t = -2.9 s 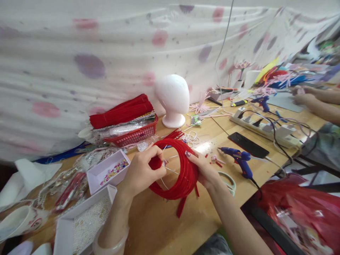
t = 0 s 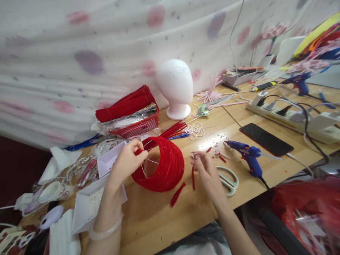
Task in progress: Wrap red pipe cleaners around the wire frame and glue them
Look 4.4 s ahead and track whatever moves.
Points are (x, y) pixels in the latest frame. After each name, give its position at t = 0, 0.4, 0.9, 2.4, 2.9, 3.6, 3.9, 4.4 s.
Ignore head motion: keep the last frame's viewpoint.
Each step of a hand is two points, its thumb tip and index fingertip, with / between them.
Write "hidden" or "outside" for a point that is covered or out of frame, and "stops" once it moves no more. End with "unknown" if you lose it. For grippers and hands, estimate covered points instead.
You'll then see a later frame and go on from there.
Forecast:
red wrapped wire frame: (159, 164) (162, 167) (162, 167) (156, 169) (150, 167) (159, 176) (159, 176) (156, 178)
short red pipe cleaner offcuts: (177, 194) (177, 194) (177, 194) (177, 194) (176, 187) (204, 153) stops
left hand: (146, 154)/(141, 152) (145, 155)/(141, 153) (144, 155)/(140, 154) (147, 156)/(147, 157) (139, 156)/(137, 156) (149, 165)/(153, 158) (150, 162)/(151, 159) (139, 143)/(141, 142)
right hand: (194, 155)/(191, 156) (181, 157)/(173, 156) (180, 159)/(173, 161) (209, 153)/(206, 155) (180, 186)/(176, 184) (210, 148)/(204, 143) (204, 150)/(203, 145) (195, 156)/(193, 167)

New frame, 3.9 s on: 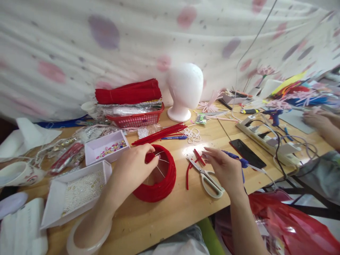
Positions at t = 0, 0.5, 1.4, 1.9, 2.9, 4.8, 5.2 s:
left hand: (155, 157)/(155, 155) (141, 136)/(143, 136) (151, 139)/(150, 134) unknown
right hand: (206, 155)/(204, 150) (201, 159)/(191, 169) (199, 172)/(193, 177) (201, 171)/(197, 180) (195, 171)/(192, 184) (226, 181)/(228, 163) (172, 201)/(183, 219)

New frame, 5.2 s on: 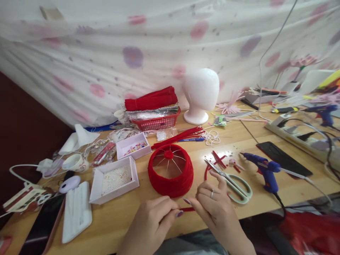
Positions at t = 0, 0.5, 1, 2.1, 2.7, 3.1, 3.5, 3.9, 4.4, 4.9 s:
long red pipe cleaner: (187, 210) (220, 170) (211, 167) (194, 173) (201, 180) (199, 178) (178, 183) (152, 184) (188, 199) (227, 186)
left hand: (176, 204)/(182, 213) (136, 186)/(131, 163) (151, 153)/(156, 148) (155, 147)/(160, 149) (152, 146)/(154, 148) (170, 162)/(170, 165) (156, 175)/(161, 183) (130, 176)/(136, 182) (167, 186)/(169, 193) (146, 172)/(140, 157)
right hand: (189, 190)/(200, 209) (225, 169)/(220, 182) (207, 166)/(203, 158) (186, 168)/(183, 162) (197, 164)/(190, 169) (192, 169)/(185, 169) (204, 185)/(196, 185) (251, 179)/(237, 186) (185, 192)/(190, 210) (221, 177)/(224, 192)

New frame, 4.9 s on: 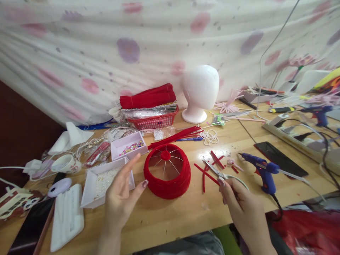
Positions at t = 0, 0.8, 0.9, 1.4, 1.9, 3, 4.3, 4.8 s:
red wrapped wire frame: (167, 171) (167, 171) (167, 171) (167, 171) (167, 171) (172, 165) stops
long red pipe cleaner: (226, 190) (211, 190) (207, 201) (170, 215) (216, 198) (206, 188) (205, 191) (206, 192)
left hand: (142, 177)/(136, 160) (172, 179)/(170, 171) (170, 184)/(170, 180) (154, 181)/(161, 203) (175, 175)/(181, 172) (191, 168)/(190, 165) (197, 174)/(191, 165) (197, 173)/(193, 164)
right hand: (220, 181)/(223, 196) (212, 187)/(214, 200) (201, 192)/(203, 204) (194, 195)/(192, 192) (209, 180)/(201, 181) (195, 165)/(189, 157) (201, 168)/(190, 161) (200, 168)/(191, 161)

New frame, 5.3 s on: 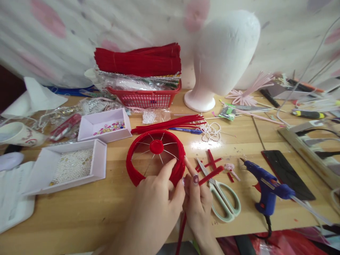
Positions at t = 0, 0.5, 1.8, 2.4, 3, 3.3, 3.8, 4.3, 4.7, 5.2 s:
long red pipe cleaner: (187, 207) (187, 208) (214, 238) (170, 233) (211, 232) (214, 231) (213, 231) (212, 229) (211, 226) (209, 225)
left hand: (178, 180)/(176, 163) (184, 179)/(184, 163) (112, 187)/(122, 183) (115, 204)/(115, 215) (143, 133)/(145, 137) (133, 118)/(134, 126) (134, 126)/(134, 131) (141, 133)/(141, 137) (139, 132)/(138, 134) (110, 113)/(119, 110)

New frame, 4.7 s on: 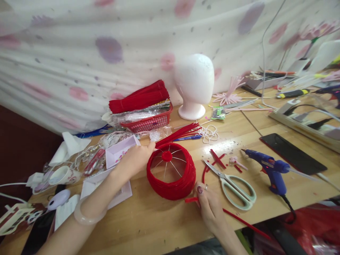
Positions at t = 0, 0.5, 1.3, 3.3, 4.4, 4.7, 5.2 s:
long red pipe cleaner: (226, 211) (224, 209) (230, 221) (232, 215) stops
left hand: (151, 150)/(150, 152) (128, 141)/(133, 138) (144, 184)/(150, 179) (148, 204)/(150, 202) (176, 189)/(177, 187) (173, 189)/(174, 190) (126, 196)/(134, 206)
right hand: (199, 188)/(200, 207) (198, 187)/(199, 204) (205, 187)/(205, 206) (210, 196)/(208, 216) (207, 198)/(210, 220) stops

